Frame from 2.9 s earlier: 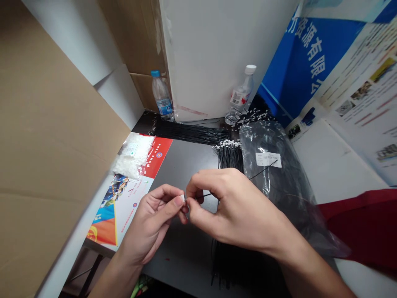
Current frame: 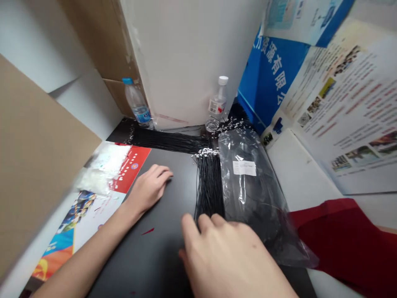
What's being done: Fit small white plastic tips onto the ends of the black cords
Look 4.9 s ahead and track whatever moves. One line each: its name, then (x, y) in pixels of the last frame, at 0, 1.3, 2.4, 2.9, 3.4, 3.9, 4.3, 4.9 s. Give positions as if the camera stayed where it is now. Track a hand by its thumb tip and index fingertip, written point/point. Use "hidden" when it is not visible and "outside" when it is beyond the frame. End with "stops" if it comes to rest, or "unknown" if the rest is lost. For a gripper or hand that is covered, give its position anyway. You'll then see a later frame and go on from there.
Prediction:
thin black cord: hidden hidden (171, 187) (151, 216) (148, 211) (147, 213) (140, 211) (141, 209)
small white plastic tip: hidden hidden (125, 182) (128, 199) (138, 212) (127, 217) (125, 223) (121, 231)
left hand: (166, 176)/(171, 174) (118, 177)/(122, 177) (122, 182)/(128, 174) (128, 196)/(131, 195) (135, 213)/(141, 208) (123, 218)/(130, 217) (124, 220)/(125, 197) (124, 225)/(119, 191)
right hand: (193, 242)/(192, 236) (137, 143)/(140, 137) (178, 188)/(176, 189) (154, 224)/(154, 212) (157, 216)/(158, 222) (115, 220)/(128, 221) (111, 221)/(126, 231) (121, 237)/(117, 233)

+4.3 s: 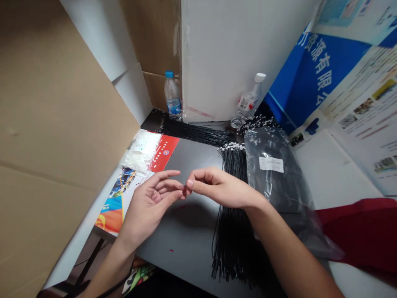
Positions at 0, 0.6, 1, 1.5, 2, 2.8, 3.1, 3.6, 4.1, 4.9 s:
thin black cord: (197, 184) (196, 183) (200, 172) (197, 168) (191, 170) (248, 169) (268, 168) (260, 185) stops
small white plastic tip: (184, 192) (182, 197) (176, 184) (169, 181) (174, 180) (183, 167) (189, 169) (191, 175) (190, 177) (190, 180)
left hand: (184, 189)/(180, 173) (185, 193)/(174, 168) (181, 188)/(173, 177) (171, 179)/(170, 178) (176, 179)/(177, 177) (188, 169)/(185, 167) (193, 168)/(190, 167) (191, 176)/(190, 176) (193, 177)/(191, 176) (193, 182)/(191, 179)
right hand: (182, 186)/(187, 197) (184, 200)/(178, 198) (176, 187)/(176, 187) (181, 177)/(183, 181) (190, 168)/(181, 183) unknown

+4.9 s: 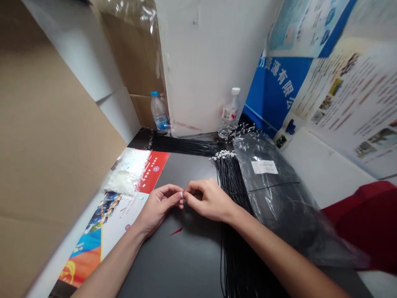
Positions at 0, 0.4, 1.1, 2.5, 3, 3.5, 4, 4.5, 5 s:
thin black cord: (254, 190) (252, 188) (252, 185) (250, 194) (251, 195) (252, 190) (251, 189) (249, 190) (248, 184)

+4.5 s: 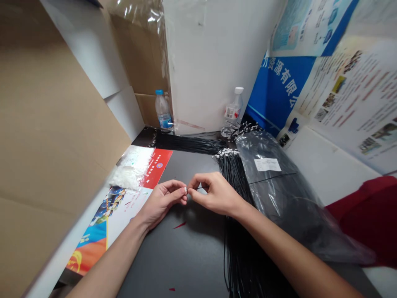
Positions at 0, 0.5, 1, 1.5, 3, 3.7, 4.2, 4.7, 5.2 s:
thin black cord: (254, 183) (253, 177) (254, 179) (255, 187) (255, 187) (257, 183) (258, 190) stops

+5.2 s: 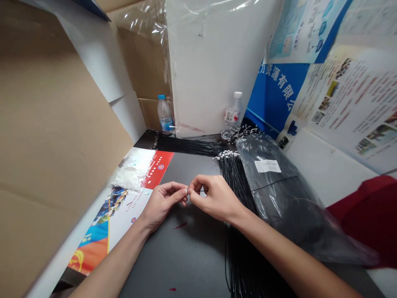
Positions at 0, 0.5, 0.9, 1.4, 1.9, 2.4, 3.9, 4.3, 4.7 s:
thin black cord: (256, 190) (256, 189) (255, 194) (257, 193) (267, 191) (264, 193) (207, 197) (203, 196) (270, 226)
small white plastic tip: (187, 190) (187, 189) (185, 188) (186, 188) (186, 190) (184, 183) (191, 190) stops
left hand: (189, 191)/(188, 190) (190, 189)/(188, 190) (186, 188)/(186, 189) (186, 187)/(186, 188) (188, 191)/(186, 190) (186, 183)/(183, 181) (192, 190)/(191, 187) (193, 189)/(192, 191) (193, 189)/(192, 194)

